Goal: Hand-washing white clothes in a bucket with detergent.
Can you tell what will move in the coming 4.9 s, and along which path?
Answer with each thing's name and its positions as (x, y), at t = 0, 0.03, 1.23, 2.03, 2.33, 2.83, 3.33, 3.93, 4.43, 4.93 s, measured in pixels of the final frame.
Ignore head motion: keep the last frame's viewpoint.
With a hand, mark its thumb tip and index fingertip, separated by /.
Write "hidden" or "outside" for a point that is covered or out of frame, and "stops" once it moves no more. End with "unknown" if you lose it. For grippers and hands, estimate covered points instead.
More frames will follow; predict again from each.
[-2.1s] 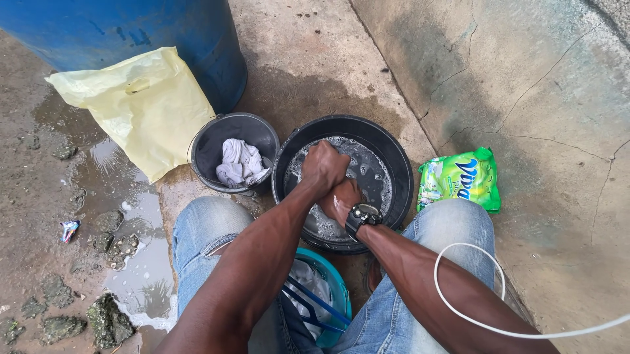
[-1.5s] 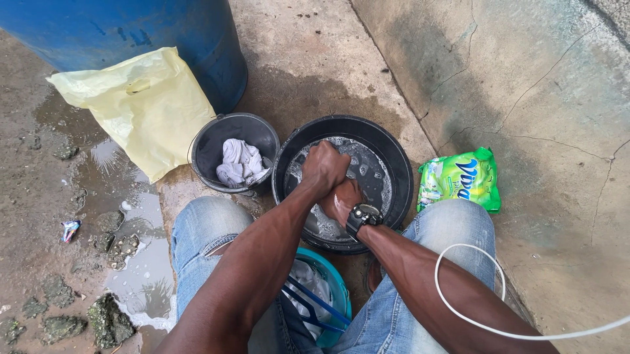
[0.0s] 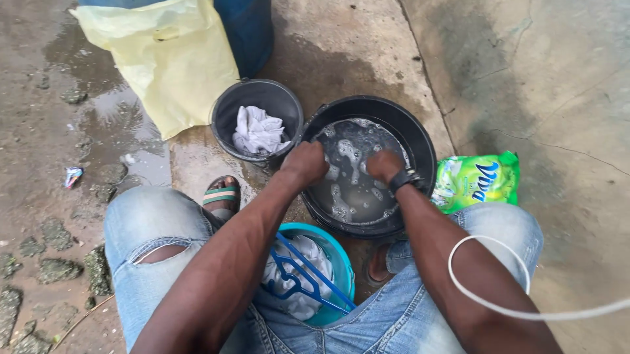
left hand: (323, 164)/(317, 159) (323, 163)/(317, 159) (331, 173)/(329, 168) (342, 210)/(344, 203) (346, 206)/(348, 202) (350, 198)/(351, 194) (344, 197)/(343, 179) (313, 170)/(303, 161) (316, 168)/(307, 158) (324, 173)/(307, 166)
right hand: (370, 159)/(371, 163) (368, 164)/(372, 169) (369, 173)/(365, 174) (385, 168)/(375, 162) (384, 140)/(375, 134) (287, 101)/(277, 102) (297, 100)/(291, 105) (387, 132)/(382, 127) (352, 124)/(344, 120) (206, 72)/(189, 73)

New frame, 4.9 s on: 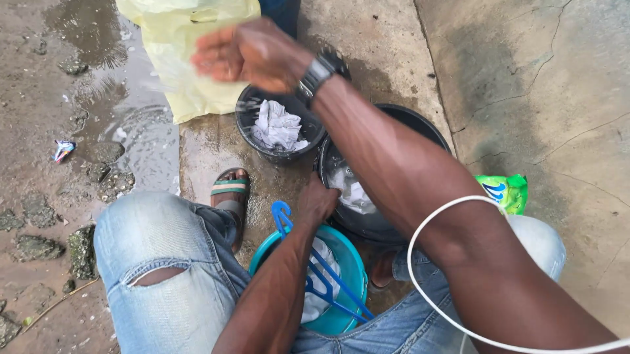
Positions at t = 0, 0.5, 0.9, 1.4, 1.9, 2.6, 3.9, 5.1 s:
left hand: (335, 187)/(316, 177) (339, 213)/(334, 188) (340, 211)/(334, 188) (344, 210)/(338, 195) (325, 194)/(320, 193) (325, 192)/(316, 191) (327, 192)/(318, 189) (332, 185)/(319, 175)
right hand: (245, 70)/(228, 68) (348, 209)/(344, 208) (331, 175)/(325, 173) (237, 60)/(217, 65) (402, 182)/(400, 189) (379, 215)/(383, 225) (343, 170)/(340, 167) (356, 140)/(351, 138)

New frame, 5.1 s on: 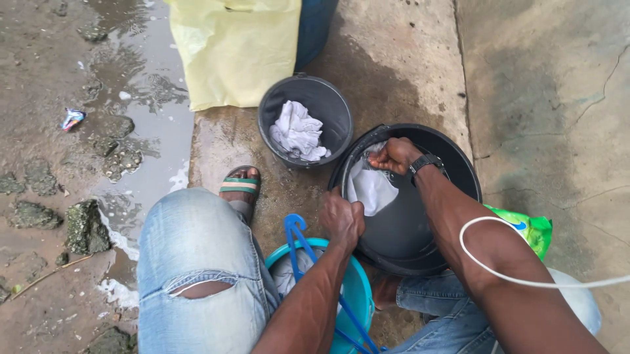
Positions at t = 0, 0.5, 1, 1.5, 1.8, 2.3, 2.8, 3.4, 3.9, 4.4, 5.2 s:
white sock: (372, 189) (372, 189) (372, 189) (372, 189) (369, 194) (382, 242) (443, 253) (380, 186) (386, 184) (370, 199) (402, 211)
white sock: hidden hidden hidden hidden hidden hidden hidden hidden hidden (392, 226) (378, 222)
left hand: (354, 205)/(340, 191) (355, 212)/(347, 201) (353, 213)/(349, 202) (354, 212)/(348, 197) (355, 211)/(347, 198) (354, 218)/(349, 208) (399, 226)/(408, 195) (367, 186)/(367, 185) (373, 199)/(360, 184) (367, 202)/(364, 200) (373, 176)/(379, 184)
right hand: (382, 155)/(377, 152) (165, 109)/(152, 104) (376, 211)/(372, 213) (389, 147)/(381, 150) (365, 186)/(364, 176) (374, 230)/(373, 226) (421, 222)/(416, 220) (366, 225)/(366, 226) (356, 212)/(357, 212) (399, 218)/(402, 216) (403, 230)/(404, 224)

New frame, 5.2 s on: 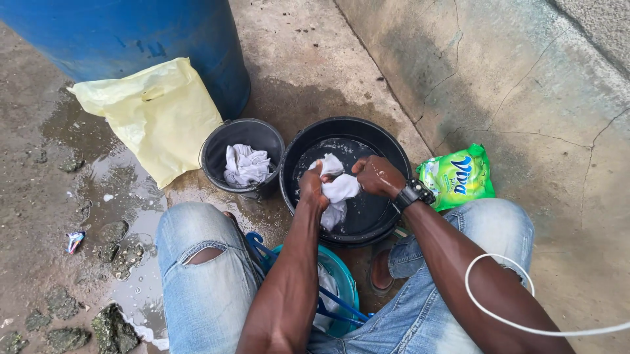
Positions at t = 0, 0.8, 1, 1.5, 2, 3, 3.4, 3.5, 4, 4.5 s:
white sock: (329, 166) (339, 165) (339, 158) (342, 181) (337, 185) (328, 191) (337, 170) (338, 162) (339, 182) hidden
white sock: (339, 194) (337, 180) (338, 162) (342, 186) (339, 191) (339, 181) (339, 177) (341, 171) (338, 188) hidden
left hand: (320, 161)/(327, 165) (318, 158)/(320, 171) (322, 158)/(352, 180) (325, 157)/(346, 160) (326, 161)/(338, 170) (313, 164)/(323, 172) (319, 156)/(320, 152) (316, 150)/(321, 140) (340, 141)/(353, 141) (329, 142)/(328, 157)
right hand: (358, 189)/(357, 185) (342, 159)/(353, 146) (339, 162)/(348, 149) (336, 172)/(348, 165) (327, 171)/(321, 177) (323, 206)/(329, 208) (336, 183)/(336, 190) (336, 175)/(331, 182) (328, 201)/(332, 199) (325, 201)/(324, 188)

